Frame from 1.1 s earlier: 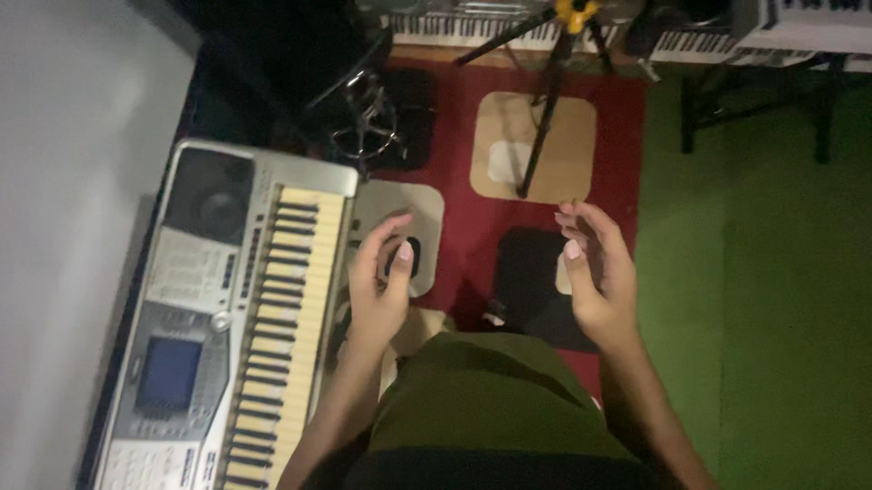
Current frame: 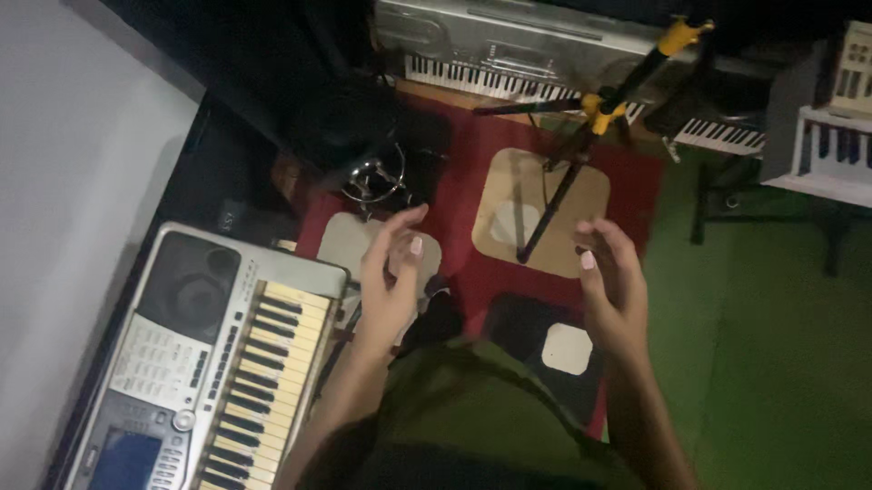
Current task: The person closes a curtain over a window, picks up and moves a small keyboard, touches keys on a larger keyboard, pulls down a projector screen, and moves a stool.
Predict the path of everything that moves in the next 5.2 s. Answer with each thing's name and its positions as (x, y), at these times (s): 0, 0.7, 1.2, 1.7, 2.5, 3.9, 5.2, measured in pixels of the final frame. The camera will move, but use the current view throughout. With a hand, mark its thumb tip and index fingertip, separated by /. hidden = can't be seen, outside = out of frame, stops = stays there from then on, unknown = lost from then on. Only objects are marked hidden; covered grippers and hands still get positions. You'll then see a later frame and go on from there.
black round stool with backrest: (341, 122) (341, 122) (341, 122) (341, 122) (348, 137) (356, 144) (373, 98)
left hand: (416, 243)/(418, 214) (338, 106)/(335, 83) (296, 73)/(284, 60) (277, 90)/(266, 88) (307, 160)/(297, 163) (318, 162)/(309, 172) (328, 147)/(309, 166)
right hand: (585, 262)/(595, 224) (492, 81)/(489, 51) outside (370, 22)/(366, 12) (388, 110)/(392, 100) (374, 104)/(390, 99) (410, 25)/(406, 13)

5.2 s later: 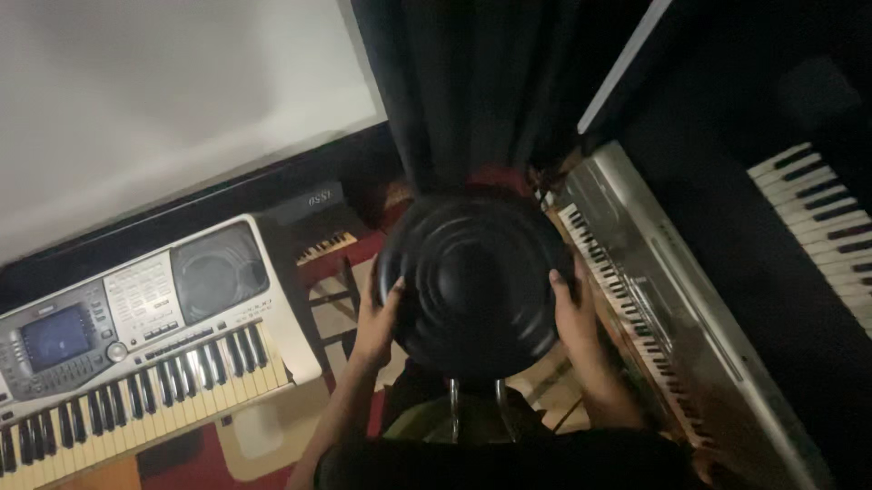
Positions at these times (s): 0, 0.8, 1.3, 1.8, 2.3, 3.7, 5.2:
black round stool with backrest: (471, 286) (451, 318) (413, 395) (386, 467) outside outside outside
left hand: (397, 290)/(379, 274) (366, 321)/(346, 287) (327, 382)/(320, 340) (297, 462)/(289, 413) outside outside outside
right hand: (555, 273)/(569, 249) (538, 310)/(564, 281) (501, 410)/(534, 384) (477, 484)/(510, 448) outside/(458, 486) outside outside/(292, 471)

